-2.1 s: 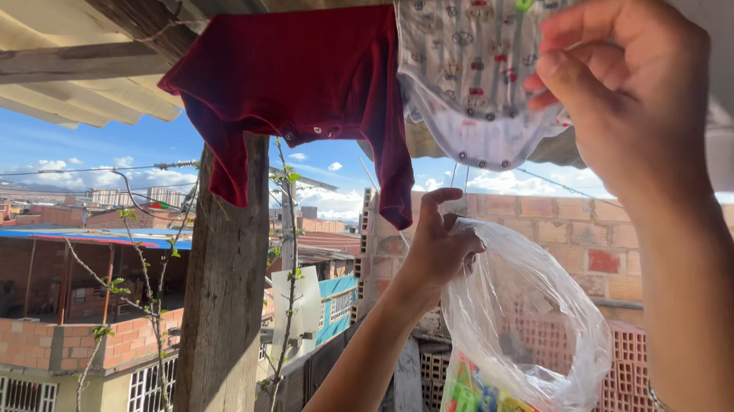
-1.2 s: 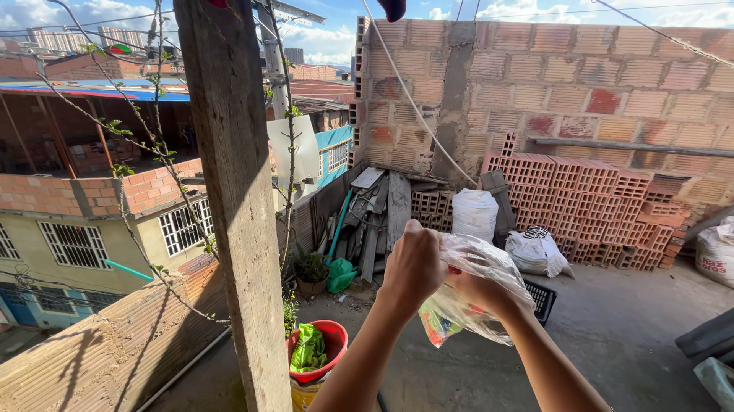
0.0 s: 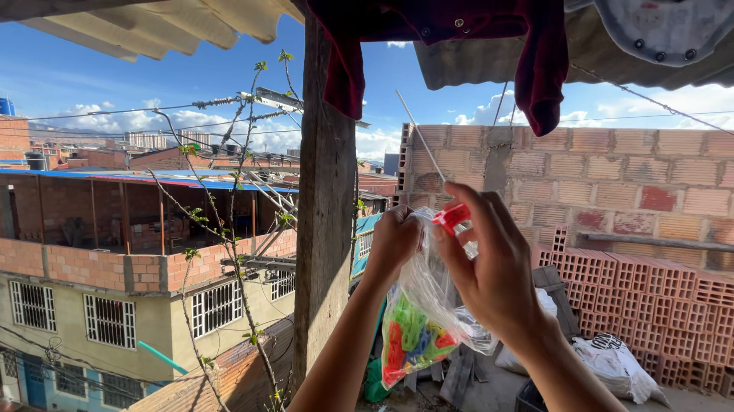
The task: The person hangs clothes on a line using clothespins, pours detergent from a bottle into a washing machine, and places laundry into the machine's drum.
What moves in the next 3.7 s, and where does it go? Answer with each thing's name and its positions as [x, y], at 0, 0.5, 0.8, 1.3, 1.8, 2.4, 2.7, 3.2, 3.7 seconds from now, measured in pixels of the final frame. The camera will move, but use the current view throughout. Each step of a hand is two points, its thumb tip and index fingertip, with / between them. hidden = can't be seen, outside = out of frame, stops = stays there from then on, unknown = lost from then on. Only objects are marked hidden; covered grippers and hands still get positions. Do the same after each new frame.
clear plastic bag of clothespins: [427, 309] [445, 213] [453, 197] [508, 286] outside outside outside outside outside
red clothespin: [452, 216] outside outside hidden hidden hidden hidden hidden hidden
left hand: [414, 220]/[420, 233] [417, 132]/[421, 137] [424, 120]/[430, 126] [502, 208]/[506, 210] outside outside outside outside outside
right hand: [437, 228]/[447, 184] outside outside [517, 173]/[506, 162] outside outside outside outside outside

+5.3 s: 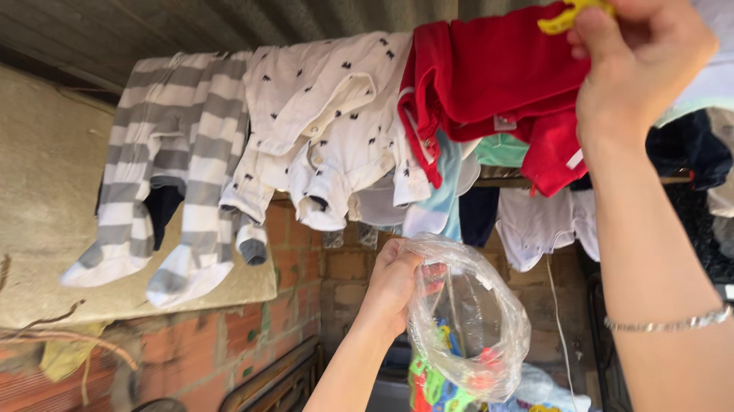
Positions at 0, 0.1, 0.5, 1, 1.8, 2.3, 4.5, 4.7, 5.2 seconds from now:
clear plastic bag of clothespins: [464, 326] [480, 307] [482, 283] [446, 322] outside outside [342, 312] [328, 380] outside
yellow clothespin: [570, 16] [551, 20] [504, 29] [490, 30] hidden hidden hidden hidden hidden
left hand: [420, 249]/[421, 244] [429, 235]/[431, 226] [436, 226]/[438, 218] [395, 259]/[395, 259] outside [404, 402]/[402, 404] [307, 261]/[313, 253] [317, 306]/[318, 296] outside/[311, 407]

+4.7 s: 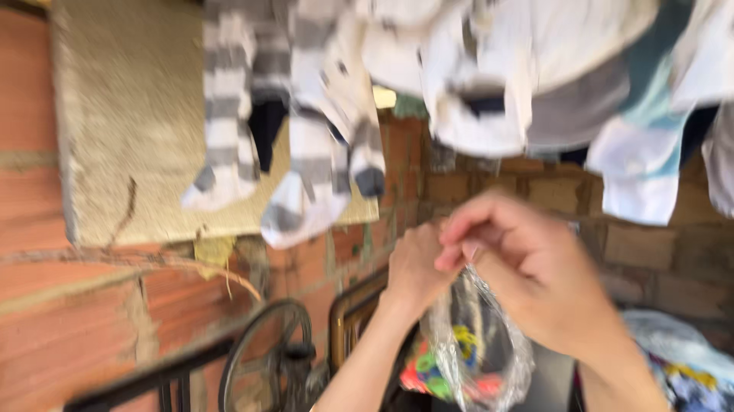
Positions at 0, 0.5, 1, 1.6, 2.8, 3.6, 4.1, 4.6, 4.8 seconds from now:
clear plastic bag of clothespins: [468, 343] outside outside [357, 411] [327, 257] [296, 250] [330, 373] outside outside
left hand: [454, 251]/[455, 239] [434, 367]/[438, 357] [396, 382]/[398, 370] [325, 351]/[326, 334] [275, 173]/[278, 161] [267, 166]/[264, 162] [307, 288]/[309, 278] outside outside
right hand: [472, 250]/[456, 238] outside outside [356, 400]/[337, 387] unknown

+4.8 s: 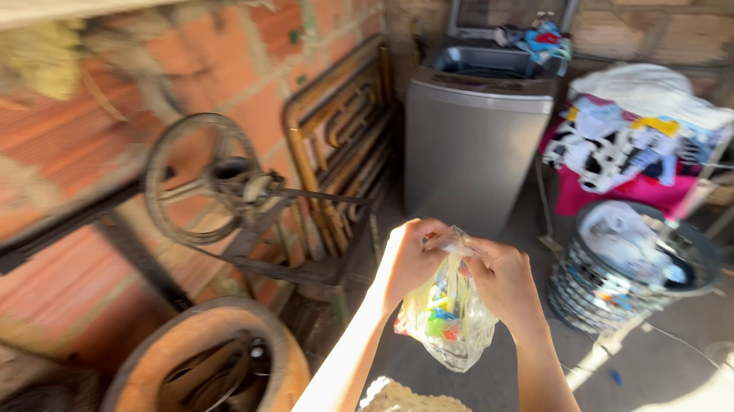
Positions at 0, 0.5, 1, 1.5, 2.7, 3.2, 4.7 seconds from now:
clear plastic bag of clothespins: [450, 303] [605, 298] [647, 270] [618, 247] [623, 228] stops
white and blue fleece baby onesie: [645, 92] [645, 92] [645, 92] [645, 92] [650, 72] [648, 76] [685, 15]
left hand: [449, 241]/[450, 232] [640, 230]/[645, 216] [670, 186]/[660, 169] [637, 135]/[629, 132] [614, 97]/[606, 93] [609, 103]/[605, 97] outside
right hand: [470, 254]/[459, 238] [683, 239]/[672, 220] [697, 204]/[686, 196] [650, 195]/[650, 184] [680, 73]/[681, 70] [646, 94]/[654, 87] outside

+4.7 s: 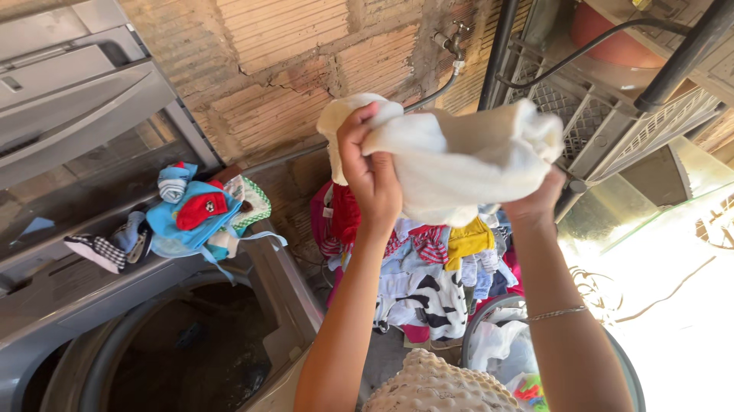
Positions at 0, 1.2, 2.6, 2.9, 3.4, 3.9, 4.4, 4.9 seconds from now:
white and blue fleece baby onesie: [447, 158] outside hidden hidden hidden hidden hidden hidden
left hand: [382, 140]/[375, 120] [582, 356]/[572, 340] unknown
right hand: [539, 154]/[523, 130] outside unknown

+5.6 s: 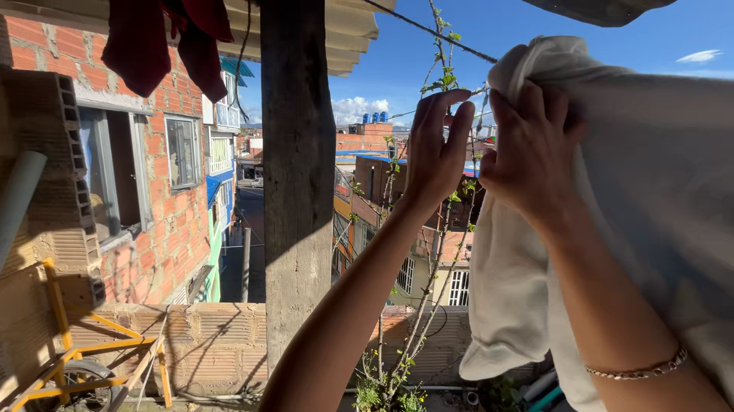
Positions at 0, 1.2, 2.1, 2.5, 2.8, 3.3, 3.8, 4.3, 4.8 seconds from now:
white and blue fleece baby onesie: [608, 217] [310, 154] hidden hidden hidden hidden hidden hidden hidden
left hand: [470, 110]/[467, 92] [239, 166]/[231, 161] outside outside unknown
right hand: [496, 153]/[500, 84] [268, 71]/[278, 52] outside outside outside unknown

